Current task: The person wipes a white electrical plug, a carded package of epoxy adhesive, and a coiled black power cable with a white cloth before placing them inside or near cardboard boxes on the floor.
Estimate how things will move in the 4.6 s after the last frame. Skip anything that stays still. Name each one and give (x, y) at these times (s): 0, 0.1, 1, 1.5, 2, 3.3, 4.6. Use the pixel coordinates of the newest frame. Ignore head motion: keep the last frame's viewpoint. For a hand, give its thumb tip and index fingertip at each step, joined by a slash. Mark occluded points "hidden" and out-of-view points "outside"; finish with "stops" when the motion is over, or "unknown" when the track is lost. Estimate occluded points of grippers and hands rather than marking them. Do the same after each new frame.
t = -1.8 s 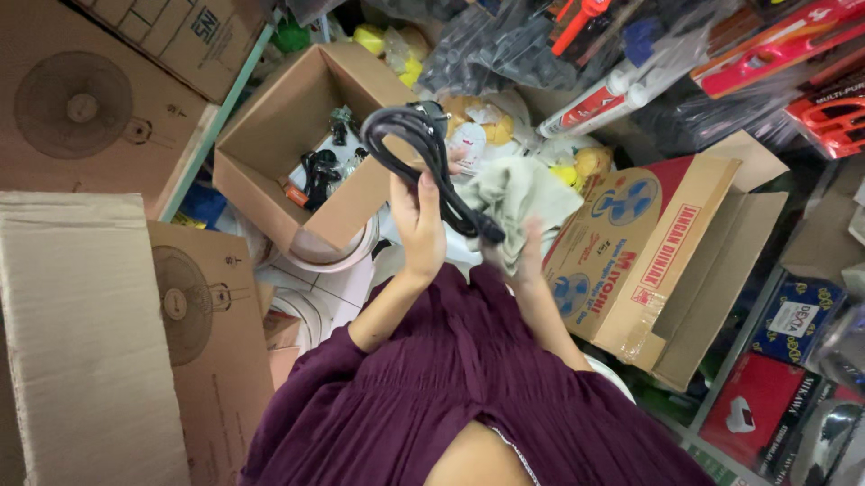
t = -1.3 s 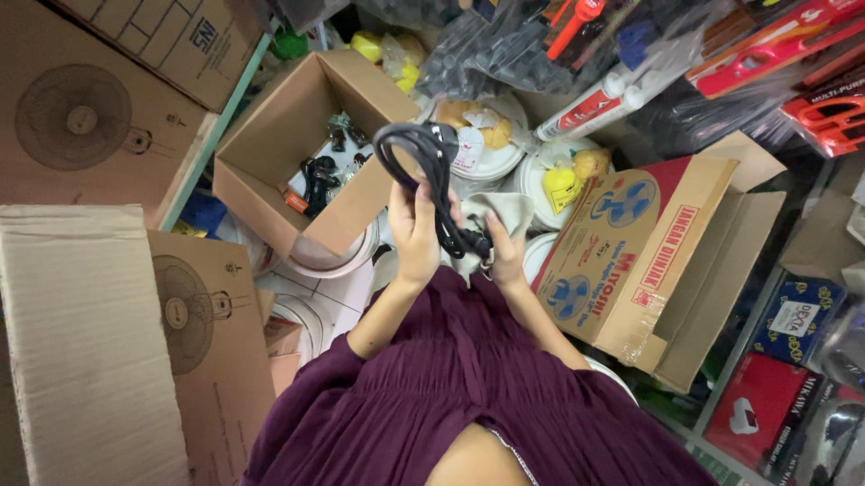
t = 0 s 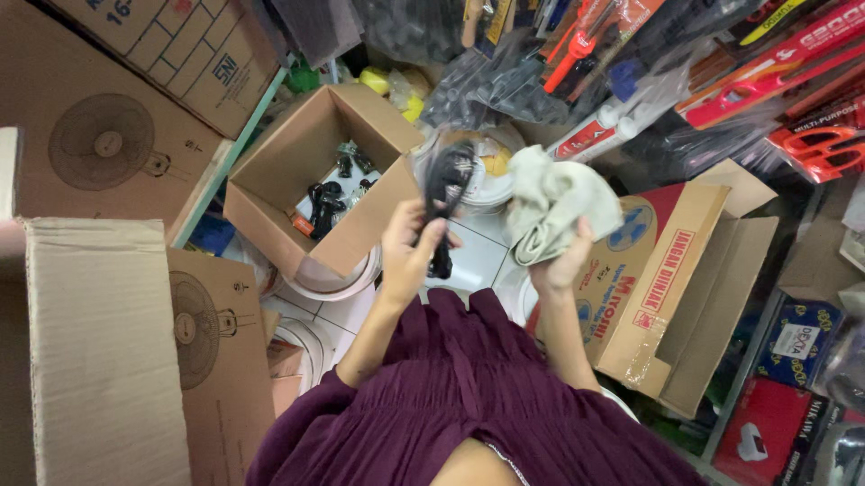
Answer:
coiled black power cable: (443, 203) (483, 214) (496, 242) (494, 238) (468, 224) (454, 216) (473, 223)
white cloth: (557, 203) (575, 206) (586, 206) (543, 210) (562, 204) (554, 212) (475, 264)
left hand: (444, 225)/(443, 209) (473, 242)/(473, 224) (483, 254)/(485, 252) (495, 263)/(480, 237) (468, 245)/(468, 230) (465, 236)/(455, 227) (473, 241)/(461, 226)
right hand: (583, 218)/(546, 192) (593, 230)/(562, 198) (598, 216)/(580, 199) (543, 210)/(540, 195) (596, 201)/(553, 176) (590, 233)/(573, 193) (451, 268)/(466, 228)

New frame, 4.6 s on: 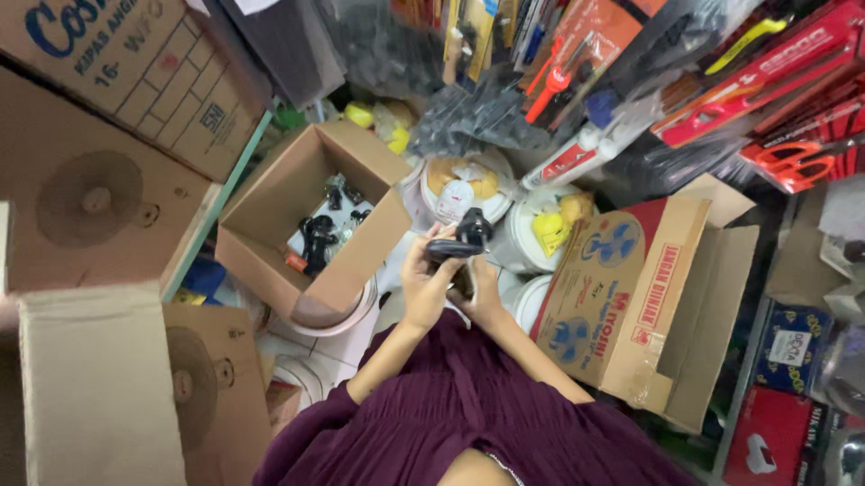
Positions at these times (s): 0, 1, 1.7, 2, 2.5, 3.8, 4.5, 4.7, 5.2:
coiled black power cable: (459, 240) (484, 4) outside outside outside outside hidden hidden hidden
white cloth: (466, 281) (463, 113) outside outside outside outside (381, 194) (358, 210) (377, 233)
left hand: (460, 257)/(448, 244) (395, 142)/(407, 120) outside outside outside outside (358, 215)/(354, 192) (356, 233)/(348, 201) (269, 189)/(256, 179)
right hand: (443, 286)/(455, 247) (454, 106)/(457, 97) outside outside outside outside (416, 189)/(383, 181) (367, 215)/(368, 190) (369, 229)/(367, 227)

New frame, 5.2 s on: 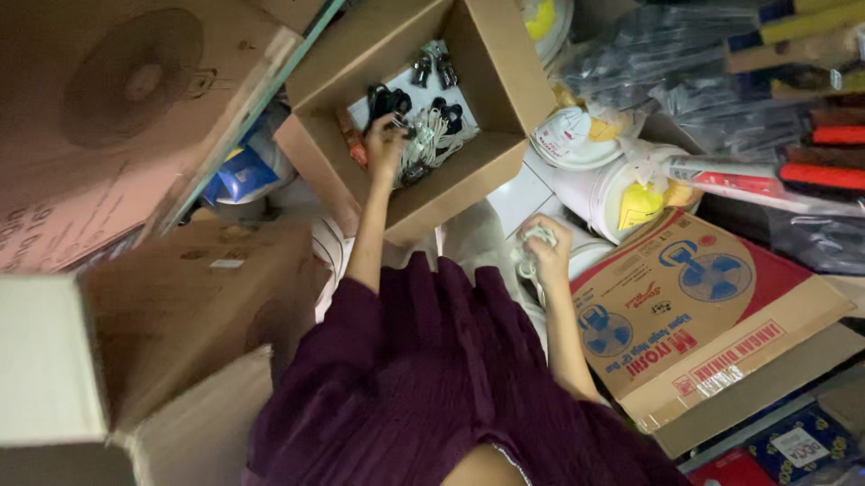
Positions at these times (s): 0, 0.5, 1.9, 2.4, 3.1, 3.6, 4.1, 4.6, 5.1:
white cloth: (532, 252) (511, 240) (508, 235) (511, 236) (553, 212) (587, 227) (652, 242) (629, 332) (684, 290)
bundled white cord with plug: (427, 135) (427, 135) (407, 90) (404, 105) (444, 120) (532, 214) (571, 241) (567, 254) (536, 224)
left hand: (414, 120)/(400, 95) (445, 118)/(430, 112) (408, 91)/(404, 74) (396, 110)/(402, 95) (423, 130)/(440, 115) (534, 240)/(535, 219) (548, 299)/(544, 295) (565, 294)/(558, 318) (540, 301)/(512, 327)
right hand: (525, 243)/(521, 236) (509, 239)/(504, 230) (506, 235)/(504, 221) (509, 234)/(508, 222) (590, 206)/(572, 182) (582, 221)/(604, 204) (692, 229)/(661, 206) (672, 329)/(632, 313) (772, 312)/(715, 251)

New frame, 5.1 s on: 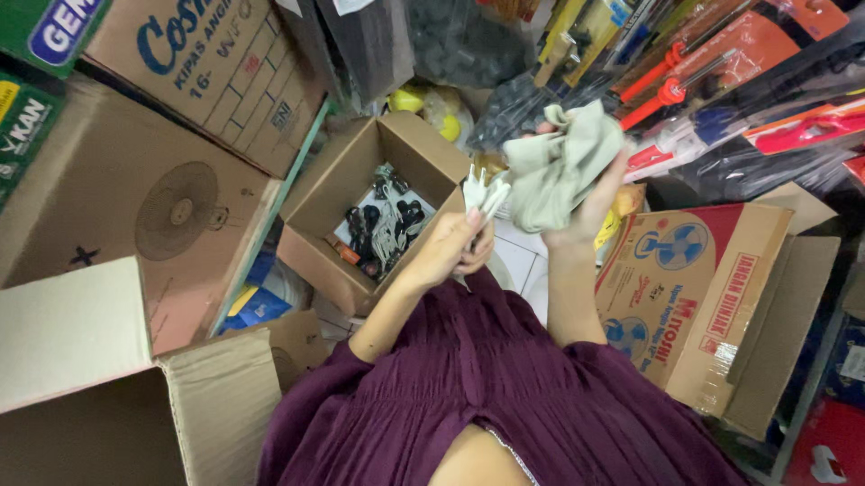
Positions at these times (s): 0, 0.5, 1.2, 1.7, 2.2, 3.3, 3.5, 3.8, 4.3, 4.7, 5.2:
white cloth: (561, 165) (549, 213) (522, 193) (523, 206) (568, 230) (586, 235) (598, 236) (635, 227) (610, 239) (593, 244) (625, 220)
bundled white cord with plug: (480, 203) (520, 223) (526, 233) (514, 248) (534, 258) (580, 188) (586, 181) (588, 160) (596, 160) (597, 166) (519, 151)
left hand: (475, 213)/(474, 252) (519, 246)/(515, 265) (504, 227)/(507, 265) (494, 228)/(502, 251) (521, 245)/(525, 267) (597, 207)/(601, 183) (613, 211)/(622, 202) (610, 184)/(617, 174) (610, 192)/(607, 181) (602, 200)/(608, 187) (541, 165)/(549, 152)
right hand: (615, 148)/(560, 130) (574, 166)/(548, 183) (536, 187)/(531, 186) (556, 206)/(509, 189) (578, 238)/(563, 225) (599, 221)/(590, 206) (629, 198)/(608, 192) (679, 198)/(638, 180) (647, 197)/(611, 192) (618, 215)/(587, 191) (664, 190)/(633, 187)

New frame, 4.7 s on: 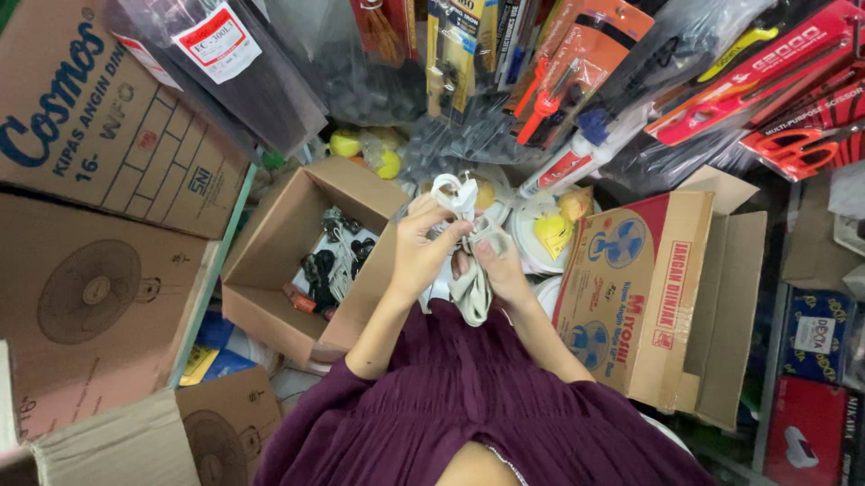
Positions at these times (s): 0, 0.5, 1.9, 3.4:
white cloth: (476, 270) (514, 238) (558, 133) outside
bundled white cord with plug: (456, 200) (377, 200) (511, 127) hidden
left hand: (467, 230)/(470, 216) (401, 209)/(407, 195) (491, 137)/(490, 125) outside
right hand: (487, 240)/(464, 220) (538, 205)/(516, 206) (532, 135)/(552, 110) outside

